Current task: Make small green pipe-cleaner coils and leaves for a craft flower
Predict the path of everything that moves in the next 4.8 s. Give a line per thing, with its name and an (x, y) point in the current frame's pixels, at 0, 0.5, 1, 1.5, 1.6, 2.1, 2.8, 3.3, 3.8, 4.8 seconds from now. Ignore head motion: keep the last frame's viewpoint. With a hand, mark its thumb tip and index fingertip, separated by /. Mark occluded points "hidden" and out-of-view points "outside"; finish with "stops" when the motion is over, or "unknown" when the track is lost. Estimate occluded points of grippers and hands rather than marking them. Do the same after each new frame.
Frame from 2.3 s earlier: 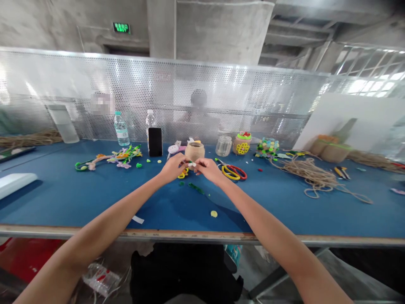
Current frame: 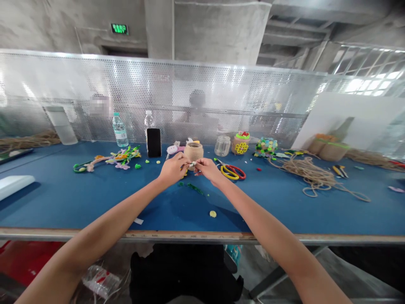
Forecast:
green pipe cleaner piece: (192, 164) (192, 162) (192, 165) (193, 165) (193, 165) (192, 166) (192, 164) (192, 164) (191, 165) (185, 181)
left hand: (191, 165)/(189, 163) (190, 166)/(189, 162) (188, 169)/(188, 164) (188, 171)/(189, 164) (189, 171)/(189, 164) (189, 169)/(188, 164) (189, 167)/(188, 163) (188, 169)/(188, 163) (188, 171)/(188, 165) (186, 182)/(186, 178)
right hand: (191, 162)/(190, 164) (191, 163)/(191, 162) (190, 164)/(189, 165) (190, 163)/(189, 163) (190, 163)/(190, 163) (188, 164)/(189, 163) (189, 163)/(189, 163) (190, 163)/(190, 164) (188, 165)/(189, 165) (194, 184)/(196, 183)

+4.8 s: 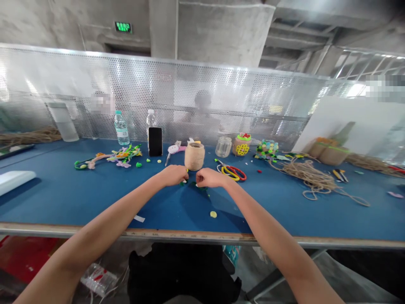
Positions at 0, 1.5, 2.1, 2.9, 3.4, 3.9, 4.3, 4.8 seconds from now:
green pipe cleaner piece: (198, 186) (194, 173) (193, 170) (197, 172) (196, 170) (195, 169) stops
left hand: (187, 182)/(187, 178) (192, 175)/(190, 171) (190, 173)/(189, 169) (196, 172)/(195, 171) (195, 170)/(193, 170) (193, 165)/(192, 165) stops
right hand: (194, 184)/(197, 183) (195, 173)/(196, 173) (195, 170)/(196, 169) (194, 167)/(195, 169) stops

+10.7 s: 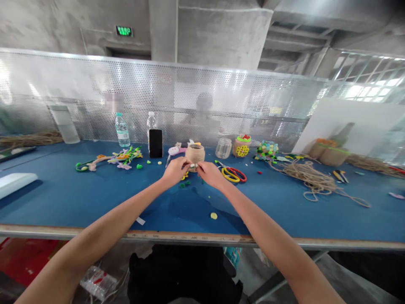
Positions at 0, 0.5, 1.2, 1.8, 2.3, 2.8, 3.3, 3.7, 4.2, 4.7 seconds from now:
right hand: (193, 170)/(195, 169) (195, 171)/(197, 168) (192, 168)/(193, 168) (194, 163)/(196, 165) (194, 163)/(196, 166) (193, 166)/(197, 168) (193, 164)/(197, 166) stops

